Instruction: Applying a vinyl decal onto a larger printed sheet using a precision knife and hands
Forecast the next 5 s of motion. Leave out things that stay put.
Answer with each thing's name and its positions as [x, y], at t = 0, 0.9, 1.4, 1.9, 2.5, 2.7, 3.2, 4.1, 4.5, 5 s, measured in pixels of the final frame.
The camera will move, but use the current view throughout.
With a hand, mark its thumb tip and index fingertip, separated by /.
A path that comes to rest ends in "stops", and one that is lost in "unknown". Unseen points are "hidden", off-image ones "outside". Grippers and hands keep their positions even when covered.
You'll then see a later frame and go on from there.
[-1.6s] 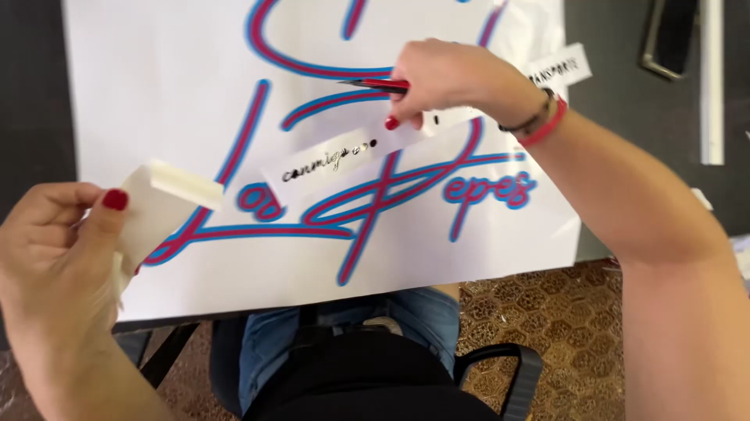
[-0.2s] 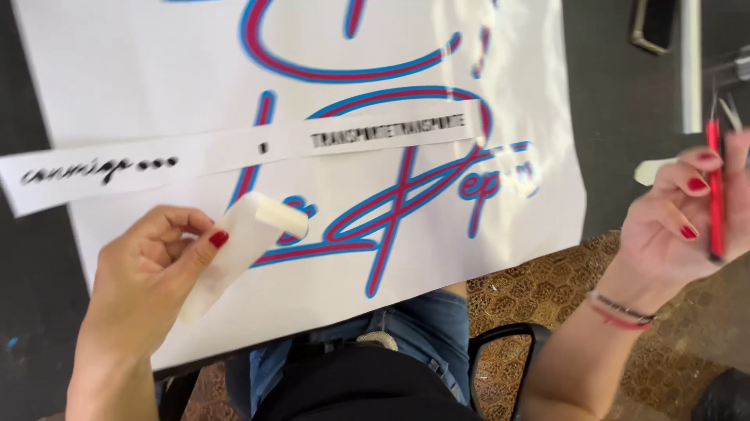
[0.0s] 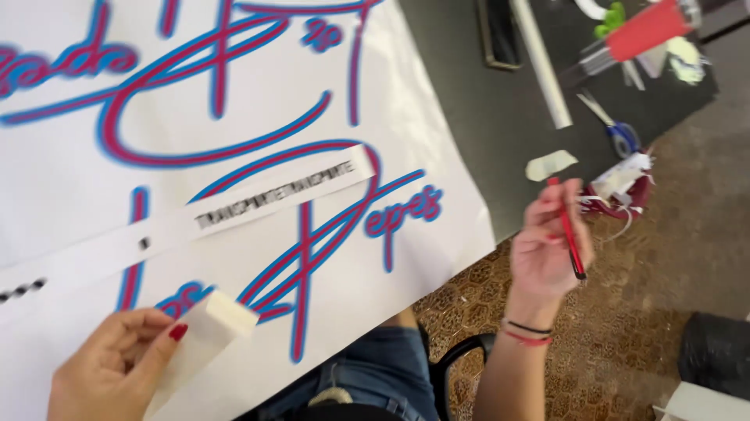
white strip with black lettering: [132, 248] [132, 248] [132, 248] [132, 248] [135, 238] [131, 235] [119, 236] [130, 233] [124, 234] [116, 234]
piece of translucent transfer tape: [202, 345] hidden hidden hidden [169, 319] [167, 311] stops
red craft knife: [567, 228] [513, 121] stops
silver precision knife: hidden outside outside outside [320, 212] [263, 221] [239, 235] [227, 224] [242, 224] [247, 220]
right hand: [572, 216]/[575, 184] [552, 38]/[556, 9] outside outside [300, 208]/[287, 191] [243, 209]/[241, 202] [248, 214]/[248, 225] [239, 212]/[245, 223] [248, 211]/[245, 217] [245, 208]/[243, 210]

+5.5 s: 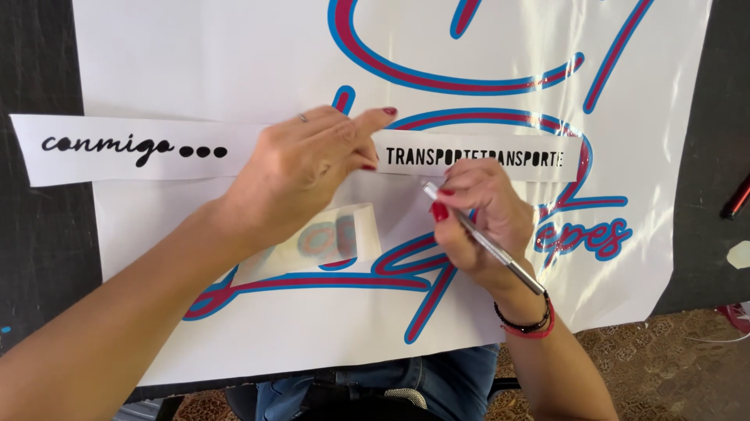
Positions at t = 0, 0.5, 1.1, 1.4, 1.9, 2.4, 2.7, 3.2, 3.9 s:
white strip with black lettering: [302, 152] [310, 170] [310, 175] [310, 170] [306, 170] [306, 167] [300, 171] [325, 182] [350, 164]
silver precision knife: [484, 237] [481, 223] [475, 239] [466, 237] [463, 233] [465, 230] [461, 229] [470, 242] [460, 240]
left hand: [367, 147]/[393, 121] [372, 149]/[367, 161] [347, 155]/[361, 184] [401, 168]/[392, 170] [400, 167]/[399, 167] [401, 164]/[395, 163] [404, 163]/[385, 166] [404, 191]/[395, 194] [408, 180]/[393, 185]
right hand: [443, 207]/[443, 206] [446, 189]/[444, 181] [442, 193]/[451, 205] [436, 191]/[446, 204] [431, 189]/[443, 203] [435, 187]/[444, 200] [431, 187]/[442, 201] [448, 194]/[453, 206] [446, 196]/[440, 204]

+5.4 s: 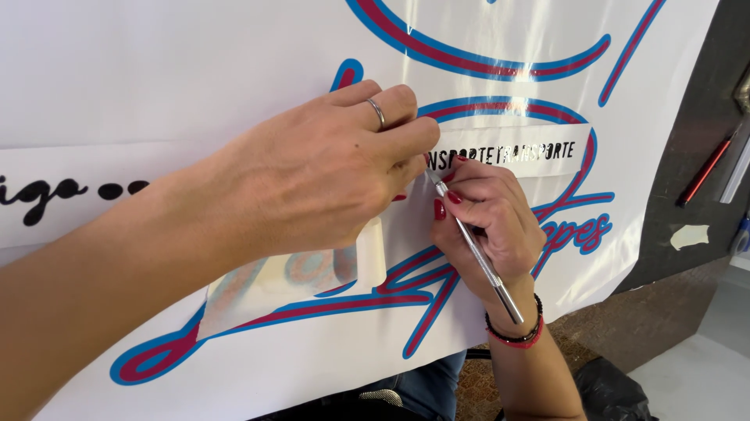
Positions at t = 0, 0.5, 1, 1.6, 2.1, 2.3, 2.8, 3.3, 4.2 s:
white strip with black lettering: [264, 178] [265, 179] [273, 179] [301, 167] [318, 170] [321, 170] stops
silver precision knife: [475, 246] [481, 241] [590, 263] [539, 223] [529, 232] [528, 232] [530, 234] [529, 225] [558, 224]
left hand: [402, 174]/[397, 162] [400, 176]/[394, 157] [396, 144]/[406, 175] [503, 193]/[438, 176] [490, 197]/[456, 169] [491, 190]/[457, 170] [492, 175]/[466, 168] [470, 142]/[464, 160] [406, 140]/[476, 157]
right hand: [442, 191]/[452, 209] [449, 185]/[456, 196] [547, 205]/[551, 204] [495, 170]/[512, 184] [483, 174]/[500, 191] [479, 177]/[496, 190] [481, 178]/[498, 192] [488, 164]/[498, 184] [507, 174]/[521, 181]

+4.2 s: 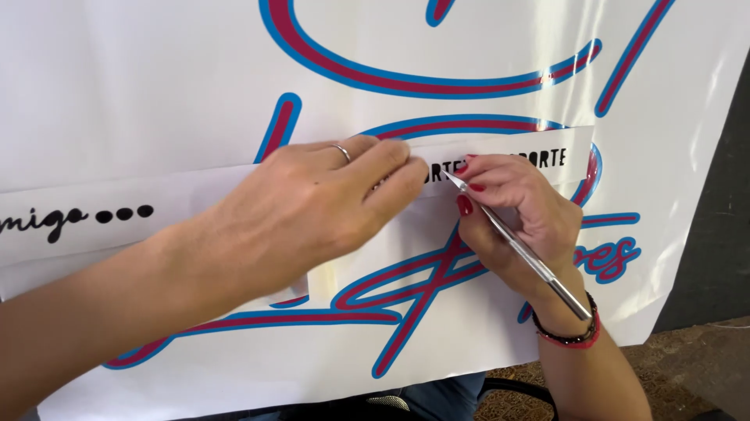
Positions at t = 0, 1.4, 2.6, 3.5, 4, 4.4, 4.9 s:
white strip with black lettering: [258, 196] [241, 128] [242, 130] stops
silver precision knife: [518, 246] [473, 252] [482, 230] [495, 247] [488, 240] [496, 233] [499, 228]
left hand: [330, 165]/[394, 180] [406, 151]/[446, 136] [386, 127]/[443, 123] [426, 162]/[451, 147] [424, 172]/[442, 142] [421, 153]/[439, 128] [417, 153]/[436, 131]
right hand: [467, 193]/[475, 200] [432, 185]/[449, 200] [444, 173]/[453, 177] [450, 180]/[461, 195] [446, 180]/[464, 195] [450, 177]/[461, 184] [449, 178]/[462, 182]

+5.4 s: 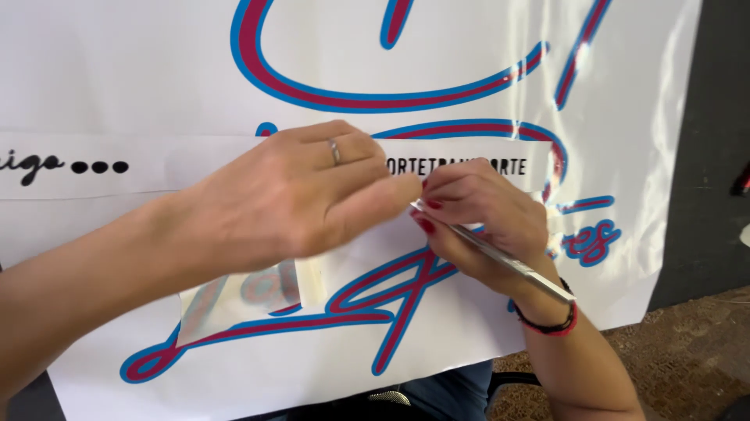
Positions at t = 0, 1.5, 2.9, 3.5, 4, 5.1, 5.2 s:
silver precision knife: [492, 251] [547, 242] [466, 53] [456, 60] [459, 68] [464, 75] [464, 75]
left hand: [386, 181]/[398, 181] [435, 220]/[437, 220] [450, 218]/[437, 199] [451, 218]/[427, 189] [438, 206]/[433, 200] [428, 212]/[426, 207] [428, 211]/[426, 208]
right hand: [431, 208]/[441, 211] [482, 193]/[496, 186] [436, 77]/[439, 103] [428, 84]/[434, 110] [429, 90]/[433, 113] [431, 91]/[437, 118] [431, 91]/[437, 119]

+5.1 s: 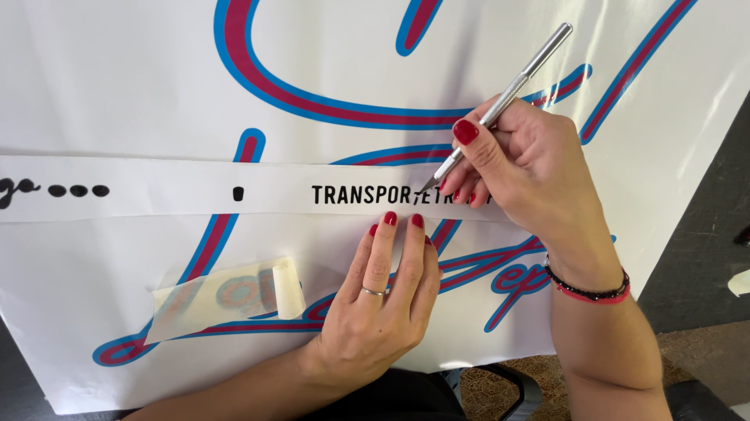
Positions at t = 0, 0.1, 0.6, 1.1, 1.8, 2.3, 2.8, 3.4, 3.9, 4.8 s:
silver precision knife: [496, 109] [496, 110] [497, 107] [497, 107] [518, 91] [503, 101] [501, 101] [682, 116] [461, 283] [460, 283]
left hand: [428, 255]/[427, 244] [428, 255]/[426, 245] [427, 254]/[427, 245] [434, 255]/[424, 238] [427, 257]/[422, 234] [423, 255]/[423, 244] [419, 255]/[421, 243] [424, 257]/[416, 241] [388, 226]/[405, 203] [386, 219]/[421, 184]
right hand: [455, 124]/[456, 146] [455, 125]/[456, 148] [454, 123]/[454, 146] [453, 122]/[452, 146] [476, 100]/[473, 123] [456, 122]/[460, 136] [457, 123]/[459, 135] [705, 164]/[695, 142] [440, 247]/[455, 261] [436, 246]/[456, 265]

